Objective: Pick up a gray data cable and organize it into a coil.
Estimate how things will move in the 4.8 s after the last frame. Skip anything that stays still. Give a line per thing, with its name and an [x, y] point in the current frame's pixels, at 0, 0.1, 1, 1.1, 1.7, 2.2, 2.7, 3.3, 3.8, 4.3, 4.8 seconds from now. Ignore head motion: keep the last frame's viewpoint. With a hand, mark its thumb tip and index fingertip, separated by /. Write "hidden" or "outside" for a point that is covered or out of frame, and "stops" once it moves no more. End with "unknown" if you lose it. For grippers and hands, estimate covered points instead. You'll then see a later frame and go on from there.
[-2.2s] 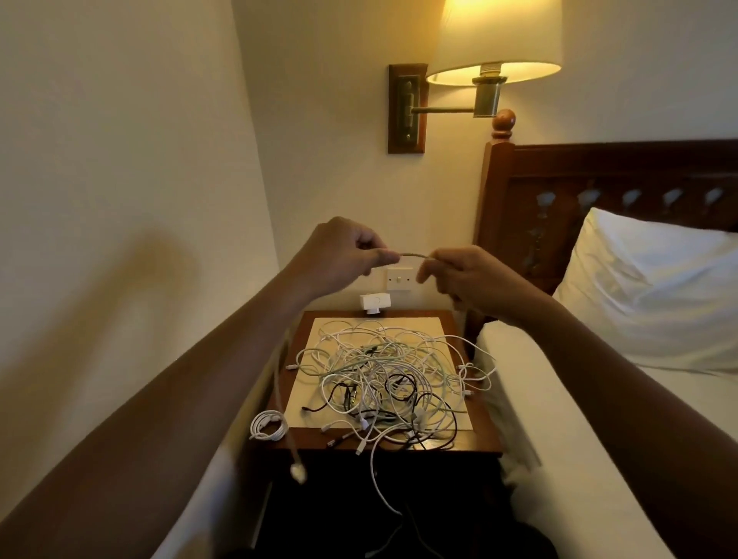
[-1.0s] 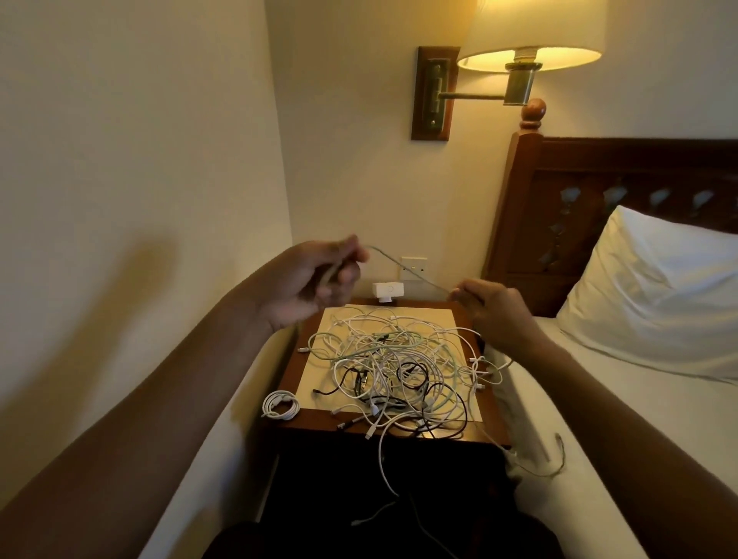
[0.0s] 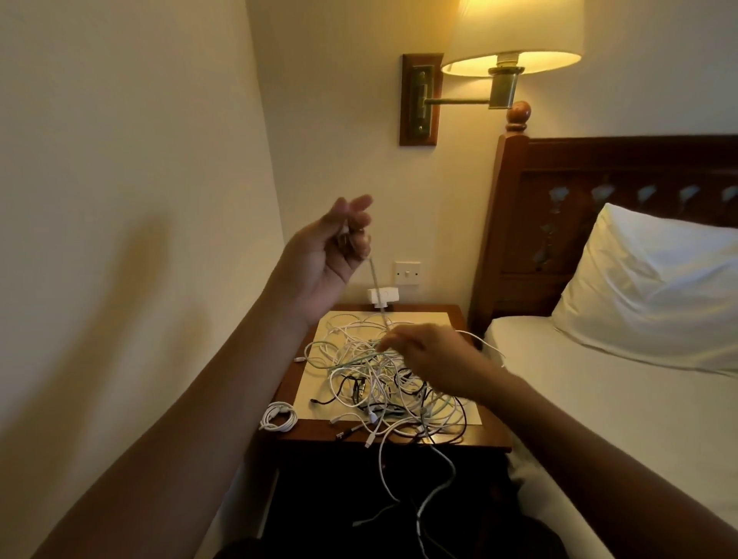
gray data cable: [379, 297] [360, 305] [345, 254] [342, 259] [367, 275] [373, 292] [373, 312] [340, 266] [347, 292] [364, 326] [373, 338]
left hand: [351, 212]/[374, 210] [371, 228]/[382, 224] [241, 214]/[244, 234] [230, 217]/[234, 235] [345, 252]/[352, 269] [360, 270]/[370, 284] [375, 297]/[379, 321] [333, 234]/[359, 243] [350, 289]/[333, 304] [366, 307]/[366, 324] [368, 308]/[384, 328]
right hand: [391, 334]/[379, 348] [368, 340]/[359, 357] [484, 297]/[476, 308] [493, 309]/[485, 320] [448, 329]/[440, 314] [414, 296]/[401, 309] [375, 312]/[377, 323] [372, 341]/[355, 328] [414, 300]/[403, 307] [422, 296]/[411, 293] [402, 319]/[396, 313]

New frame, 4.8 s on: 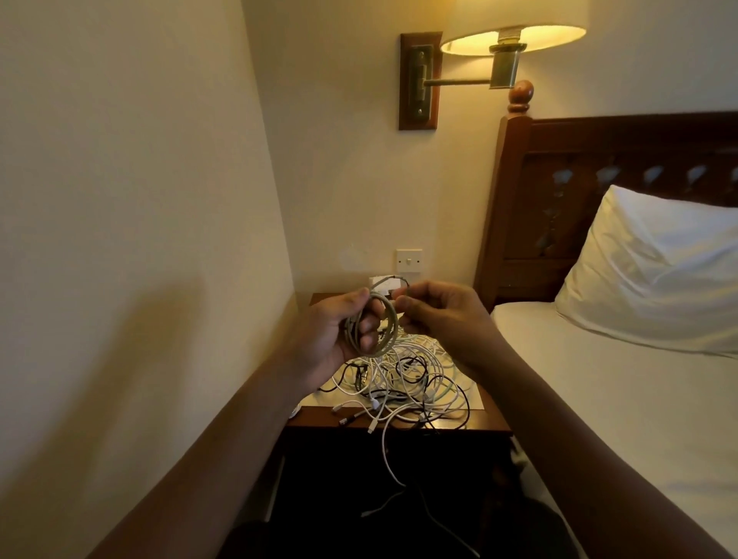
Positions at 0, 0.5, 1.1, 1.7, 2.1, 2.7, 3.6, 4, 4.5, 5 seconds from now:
gray data cable: [372, 323] [367, 322] [352, 323] [356, 330] [369, 334] [378, 349] [373, 358] [376, 360] [367, 364] [372, 366]
left hand: [367, 293]/[383, 313] [357, 292]/[370, 308] [340, 293]/[352, 305] [344, 305]/[345, 318] [355, 320]/[358, 328] [363, 337]/[367, 354] [379, 348]/[356, 337] [377, 358]/[379, 358] [351, 340]/[370, 354] [359, 337]/[360, 376]
right hand: [401, 304]/[396, 298] [392, 317]/[373, 319] [391, 344]/[377, 332] [407, 338]/[394, 329] [400, 351]/[388, 327] [403, 345]/[380, 346] [385, 358]/[374, 356] [392, 357]/[385, 353] [392, 363]/[387, 358] [394, 351]/[384, 343]

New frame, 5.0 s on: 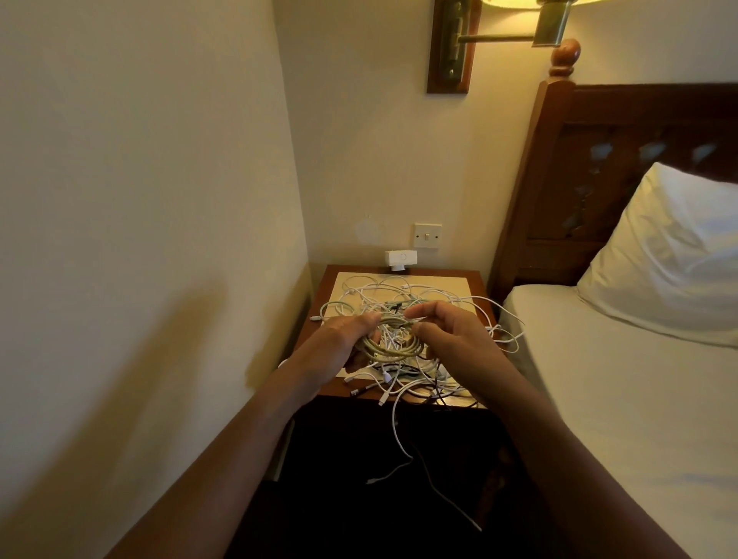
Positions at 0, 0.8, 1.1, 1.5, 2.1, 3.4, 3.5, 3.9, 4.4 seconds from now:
gray data cable: [391, 340] [399, 363] [402, 369] [395, 362] [396, 368] [395, 361] [395, 366] [390, 377] [383, 397]
left hand: [378, 310]/[378, 349] [390, 356]/[396, 339] [397, 354]/[407, 331] [386, 353]/[396, 332] [383, 363]/[388, 344] [388, 355]/[377, 338] [390, 363]/[378, 345] [384, 366]/[383, 348] [374, 390]/[375, 370]
right hand: [414, 326]/[403, 318] [408, 344]/[405, 346] [410, 348]/[405, 358] [408, 353]/[415, 340] [407, 362]/[401, 358] [414, 356]/[417, 340] [416, 357]/[414, 344] [402, 369]/[393, 360] [397, 384]/[391, 375]

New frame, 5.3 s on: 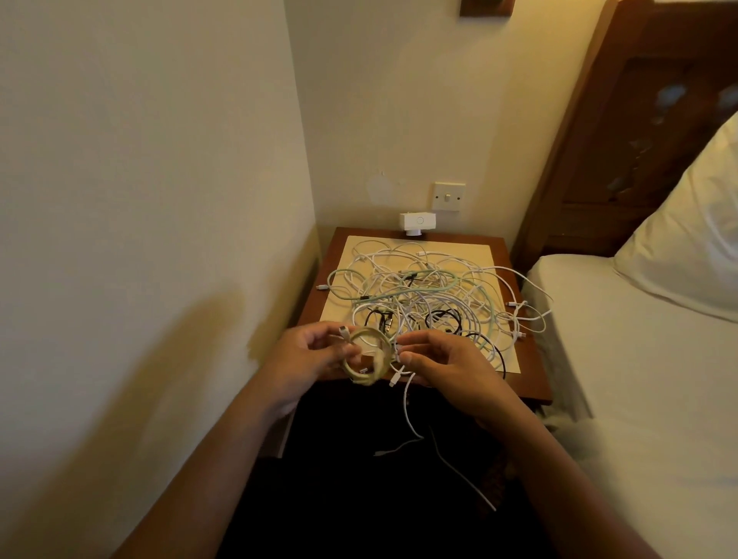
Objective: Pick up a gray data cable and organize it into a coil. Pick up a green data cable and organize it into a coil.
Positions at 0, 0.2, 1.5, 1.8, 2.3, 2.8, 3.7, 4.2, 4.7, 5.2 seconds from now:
gray data cable: [367, 355] [322, 318] [312, 336] stops
green data cable: [413, 290] [413, 290] outside outside [553, 43] [540, 166] [479, 291] [385, 301] [421, 260] [382, 280]
left hand: [352, 351]/[356, 332] [308, 321]/[312, 311] [415, 121]/[379, 76] outside [442, 68]/[414, 92] [531, 111]/[502, 142] [476, 243]/[443, 284] [369, 139]/[386, 140] [396, 234]/[422, 291] [404, 220]/[416, 218]
right hand: [403, 354]/[397, 343] [418, 338]/[411, 330] outside outside [686, 25]/[660, 63] [528, 217]/[503, 185] [471, 314]/[451, 294] [402, 377]/[387, 391] [486, 222]/[474, 243] [398, 320]/[393, 336]

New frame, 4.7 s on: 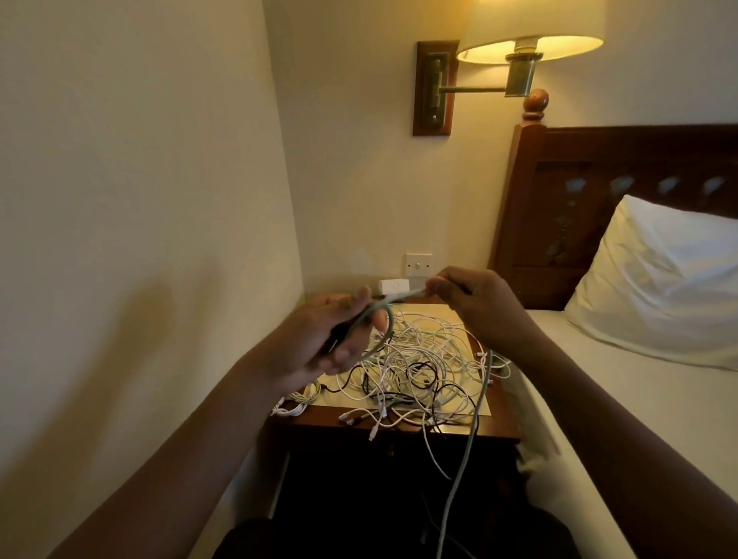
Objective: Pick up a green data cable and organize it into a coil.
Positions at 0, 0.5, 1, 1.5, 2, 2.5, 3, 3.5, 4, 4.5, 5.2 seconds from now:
green data cable: [384, 309] [358, 325] [355, 300] [387, 304] [354, 323] [342, 315] [353, 339] [372, 388] [384, 451] [391, 463] [354, 444]
left hand: [365, 291]/[385, 329] [373, 283]/[383, 282] [261, 272]/[254, 295] [378, 275]/[370, 306] [364, 274]/[378, 284] [325, 286]/[342, 315] [359, 321]/[368, 339] [357, 351]/[360, 380] [369, 422]/[382, 446] [378, 435]/[403, 447] [350, 411]/[361, 432]
right hand: [430, 282]/[424, 297] [370, 352]/[368, 367] [533, 335]/[526, 340] [428, 363]/[421, 320] [353, 396]/[345, 386] [434, 335]/[429, 354] [372, 370]/[374, 375] [415, 386]/[404, 381] [408, 448]/[402, 446] [407, 460]/[390, 459] [409, 483]/[388, 468]

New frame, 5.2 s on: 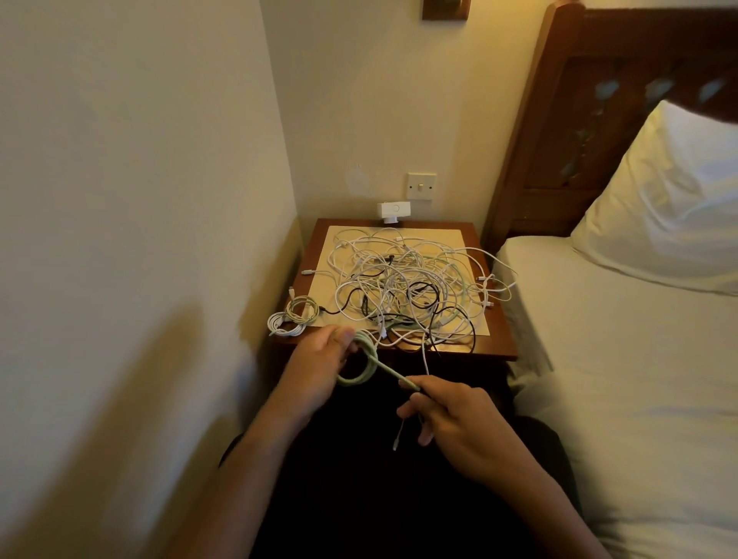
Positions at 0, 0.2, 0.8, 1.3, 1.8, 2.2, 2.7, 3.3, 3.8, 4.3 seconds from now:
green data cable: [356, 358] [357, 358] [378, 377] [409, 381] [411, 392] [402, 381] [399, 385] [405, 390] [400, 381] [395, 396]
left hand: [352, 327]/[364, 348] [345, 327]/[362, 347] [352, 361]/[375, 375] [388, 376]/[412, 372] [394, 383]/[409, 382] [381, 371]/[401, 385] [384, 361]/[394, 382] [384, 383]/[380, 372] [388, 384]/[392, 368] [386, 403]/[398, 404]
right hand: [413, 393]/[392, 380] [423, 384]/[402, 377] [411, 392]/[404, 377] [429, 390]/[429, 372] [421, 396]/[437, 382] [424, 387]/[415, 370] [414, 395]/[399, 389] [419, 398]/[401, 397] [427, 394]/[407, 378] [423, 393]/[409, 382]

